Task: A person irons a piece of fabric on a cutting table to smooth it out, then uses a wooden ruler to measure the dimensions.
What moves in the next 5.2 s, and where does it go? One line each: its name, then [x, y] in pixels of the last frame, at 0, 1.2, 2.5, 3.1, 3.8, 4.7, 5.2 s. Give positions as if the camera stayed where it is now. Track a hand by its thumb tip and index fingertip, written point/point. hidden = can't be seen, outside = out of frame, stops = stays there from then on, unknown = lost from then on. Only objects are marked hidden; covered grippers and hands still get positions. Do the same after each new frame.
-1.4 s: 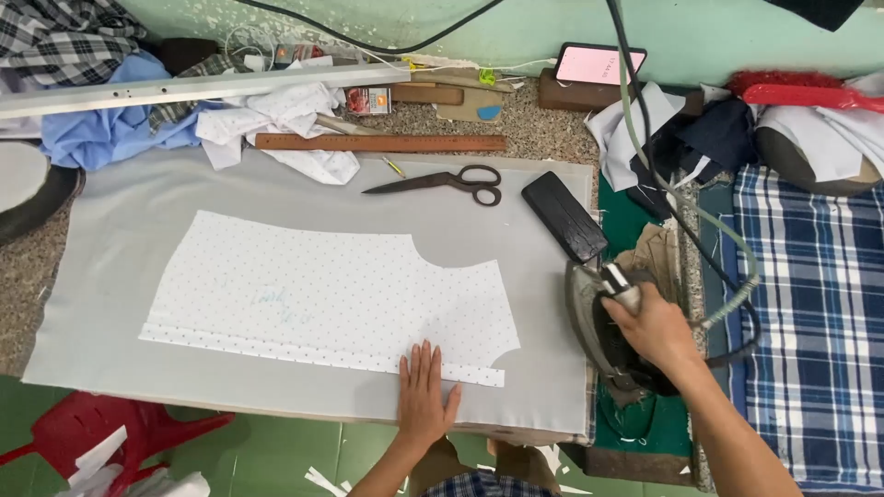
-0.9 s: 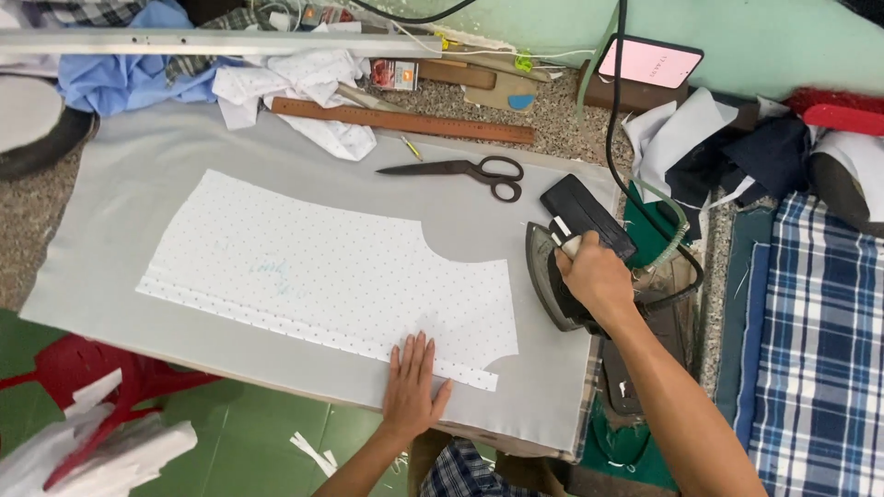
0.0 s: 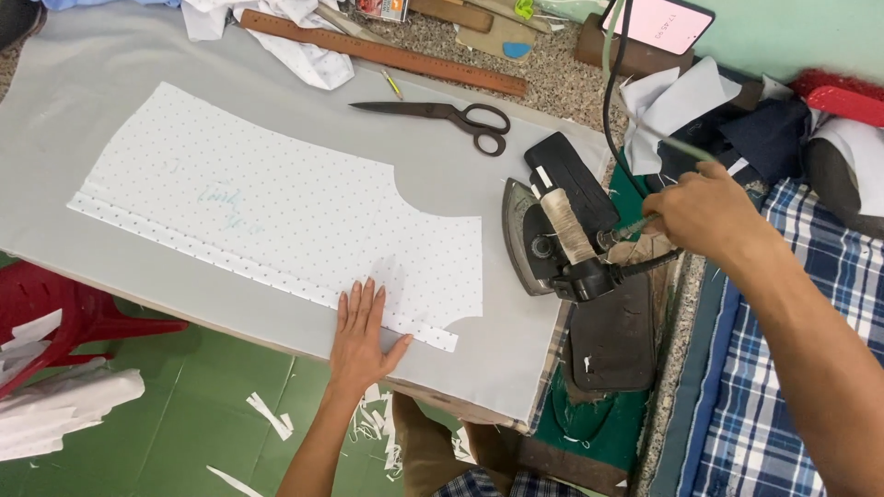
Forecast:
left hand: [411, 335]/[385, 290] [438, 372]/[423, 328] [441, 367]/[421, 319] [437, 370]/[414, 323] [414, 350]/[406, 316] stops
right hand: [656, 226]/[654, 217] [447, 341]/[450, 333] [445, 340]/[451, 322] [446, 341]/[451, 322] [443, 355]/[435, 324] [427, 354]/[455, 343] [438, 350]/[448, 346]

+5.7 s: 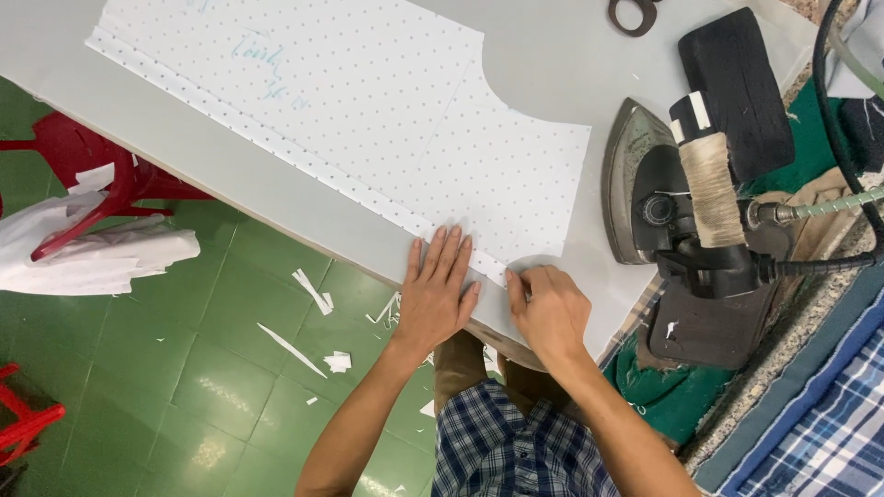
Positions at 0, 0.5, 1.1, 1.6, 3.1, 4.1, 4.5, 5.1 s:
steam iron with wrapped handle: [684, 197] [684, 197] [684, 197] [684, 197] [684, 197] [684, 197] [682, 197] [578, 316]
left hand: [479, 281]/[472, 239] [490, 297]/[484, 250] [499, 297]/[489, 248] [490, 289]/[475, 238] [505, 299]/[497, 249] [500, 295]/[487, 246] stops
right hand: [514, 276]/[522, 284] [512, 268]/[523, 275] [513, 274]/[523, 281] [512, 276]/[523, 285] [514, 273]/[525, 284] [582, 291]/[617, 269] [678, 167]/[693, 157] [556, 336]/[587, 294]

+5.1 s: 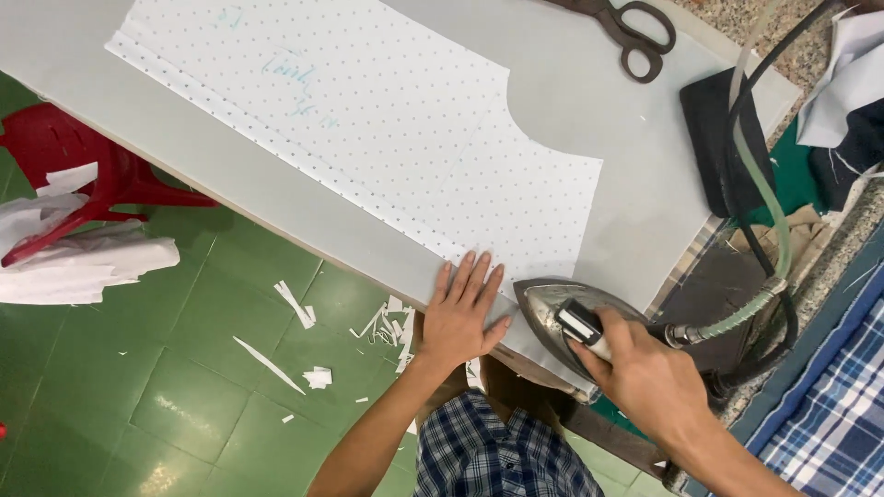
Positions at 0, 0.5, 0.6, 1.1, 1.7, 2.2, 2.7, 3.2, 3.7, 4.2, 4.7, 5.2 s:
steam iron with wrapped handle: [594, 334] [577, 328] [576, 328] [578, 328] [532, 301] [541, 310] [573, 348] [542, 217] [580, 269] [563, 302] [538, 305] [538, 305]
left hand: [513, 315]/[502, 266] [504, 309]/[494, 259] [485, 295]/[471, 245] [462, 281]/[448, 233] [428, 261]/[419, 213] [427, 274]/[413, 231] [437, 274]/[426, 230] [436, 279]/[419, 230] [437, 278]/[418, 230] [436, 276]/[418, 230] [427, 267]/[410, 218] [420, 257]/[404, 206]
right hand: [575, 353]/[603, 314] [556, 345]/[581, 311] [556, 347]/[580, 313] [556, 349]/[582, 312] [503, 312]/[532, 284] [514, 326]/[541, 293] [548, 364]/[575, 333] [522, 221]/[550, 195] [557, 278]/[581, 248] [541, 320]/[573, 288] [515, 321]/[540, 287] [513, 322]/[540, 289]

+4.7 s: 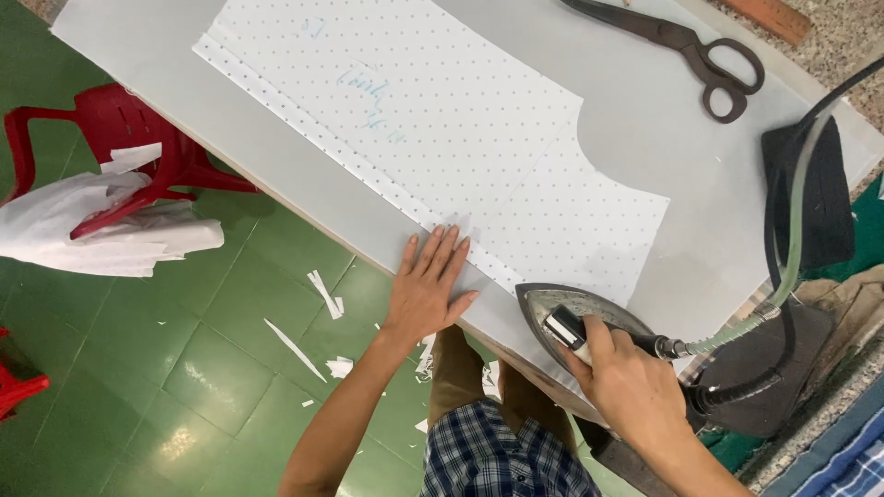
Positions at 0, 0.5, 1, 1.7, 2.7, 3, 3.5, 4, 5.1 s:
steam iron with wrapped handle: [588, 340] [589, 341] [569, 325] [551, 303] [534, 284] [516, 267] [515, 273] stops
black rectangular pressing block: [808, 193] [808, 193] [808, 193] [808, 193] [808, 193] [808, 193] [808, 193] [808, 193] [646, 270]
left hand: [479, 289]/[467, 239] [473, 279]/[463, 227] [472, 276]/[462, 226] [415, 239]/[399, 192] [424, 243]/[415, 196] [422, 241]/[412, 194] [332, 161]/[316, 115] [333, 160]/[306, 108] [361, 168]/[324, 121]
right hand: [565, 355]/[594, 323] [563, 355]/[594, 326] [538, 332]/[571, 305] [539, 364]/[562, 322] [480, 288]/[513, 253] [459, 264]/[495, 248] [455, 273]/[494, 236] [470, 276]/[501, 220] [629, 300]/[644, 257]

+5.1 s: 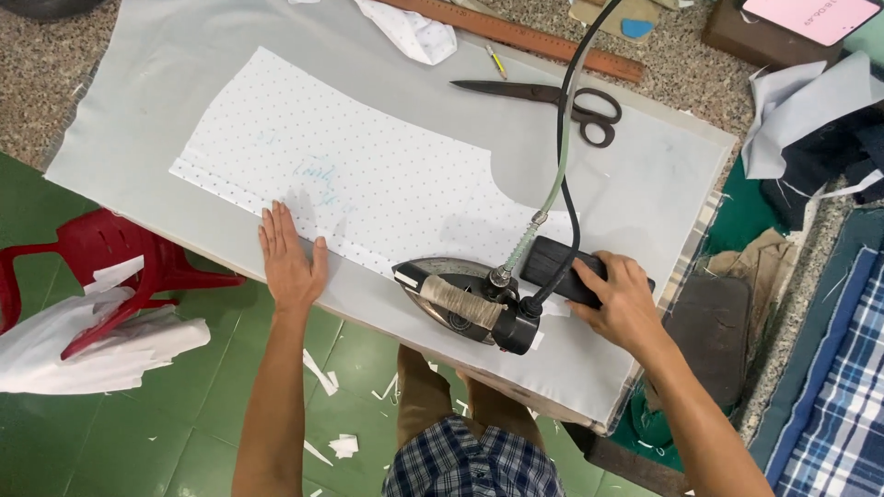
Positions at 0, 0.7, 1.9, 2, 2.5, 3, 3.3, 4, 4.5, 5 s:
steam iron with wrapped handle: [463, 298] [463, 298] [456, 301] [453, 301] [412, 275] [416, 282] [416, 282] [416, 282] [412, 277] [408, 276]
black rectangular pressing block: [580, 275] [608, 269] [567, 260] [567, 260] [567, 260] [598, 268] [568, 306] [523, 328] [539, 330] [539, 330]
left hand: [322, 238]/[285, 206] [323, 239]/[283, 207] [350, 273]/[336, 231] [349, 273]/[336, 229] [345, 270]/[332, 228] [348, 272]/[322, 228] [347, 273]/[320, 228] [149, 202]/[107, 191] [309, 256]/[294, 213] [308, 254]/[293, 211]
right hand: [573, 304]/[574, 264] [607, 300]/[618, 261] [428, 314]/[449, 284] [425, 313]/[446, 285] [380, 281]/[402, 254] [563, 289]/[588, 239] [551, 329]/[557, 275] [453, 344]/[448, 334] [427, 331]/[424, 295] [424, 327]/[420, 293]

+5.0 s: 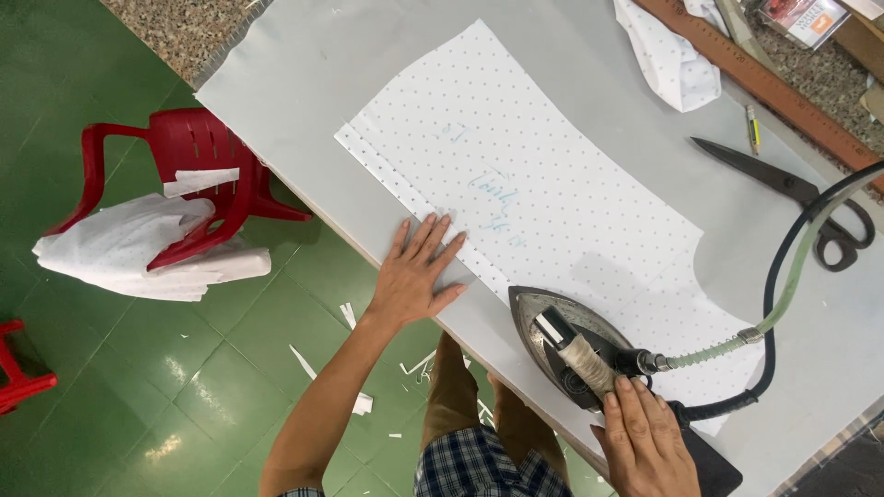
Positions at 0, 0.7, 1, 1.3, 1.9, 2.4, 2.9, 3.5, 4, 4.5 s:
steam iron with wrapped handle: [577, 353] [576, 355] [576, 355] [576, 353] [567, 345] [539, 315] [540, 316] [542, 321] [540, 320] [540, 311]
left hand: [467, 285]/[465, 233] [467, 285]/[465, 234] [467, 285]/[464, 233] [466, 283]/[465, 233] [467, 280]/[464, 231] [452, 270]/[453, 221] [396, 204]/[390, 157] [392, 206]/[372, 152] [390, 203]/[374, 154] [450, 279]/[450, 227]
right hand: [593, 428]/[607, 396] [595, 426]/[608, 385] [568, 391]/[588, 341] [555, 364]/[575, 319] [537, 352]/[572, 317] [506, 314]/[545, 299] [508, 317]/[547, 304] [549, 403]/[572, 354] [537, 379]/[563, 327] [513, 325]/[534, 280]

